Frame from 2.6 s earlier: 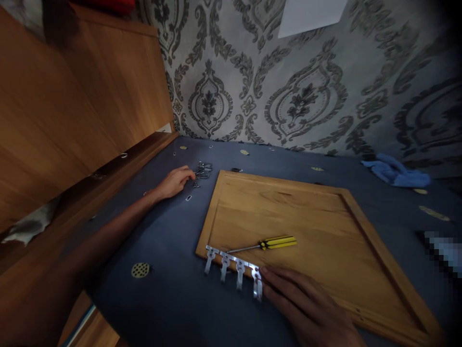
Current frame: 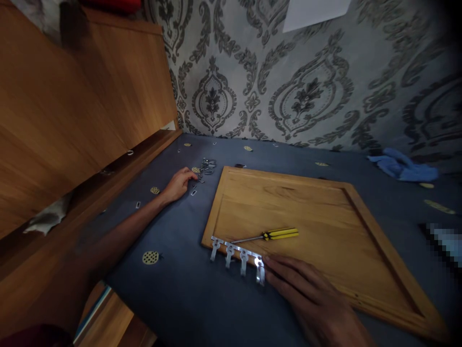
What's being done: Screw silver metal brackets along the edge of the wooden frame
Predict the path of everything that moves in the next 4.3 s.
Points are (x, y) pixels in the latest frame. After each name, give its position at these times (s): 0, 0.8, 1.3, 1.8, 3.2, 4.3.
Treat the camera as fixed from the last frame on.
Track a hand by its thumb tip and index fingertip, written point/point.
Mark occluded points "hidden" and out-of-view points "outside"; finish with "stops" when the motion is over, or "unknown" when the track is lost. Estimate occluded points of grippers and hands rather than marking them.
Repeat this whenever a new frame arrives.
yellow and black screwdriver: (267, 236) (267, 236) (267, 236) (267, 236) (267, 236) (280, 237)
left hand: (198, 181)/(198, 174) (198, 175)/(197, 168) (273, 316)/(269, 258) (259, 300)/(248, 255) (257, 292)/(248, 262) (258, 292)/(249, 262)
right hand: (283, 288)/(255, 271) (282, 282)/(254, 271) (272, 284)/(255, 272) (276, 287)/(256, 271) (290, 282)/(266, 269) (300, 256)/(289, 240)

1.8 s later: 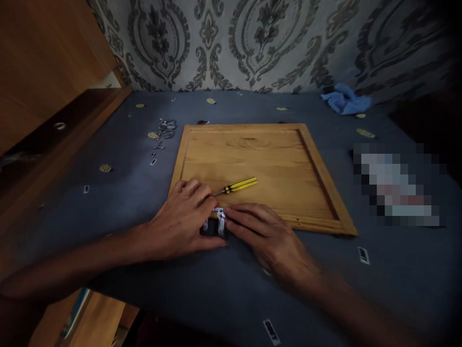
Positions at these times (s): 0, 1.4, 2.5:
yellow and black screwdriver: (230, 189) (230, 189) (240, 187)
right hand: (235, 231)/(220, 222) (248, 223)/(226, 219) (257, 199)/(248, 187)

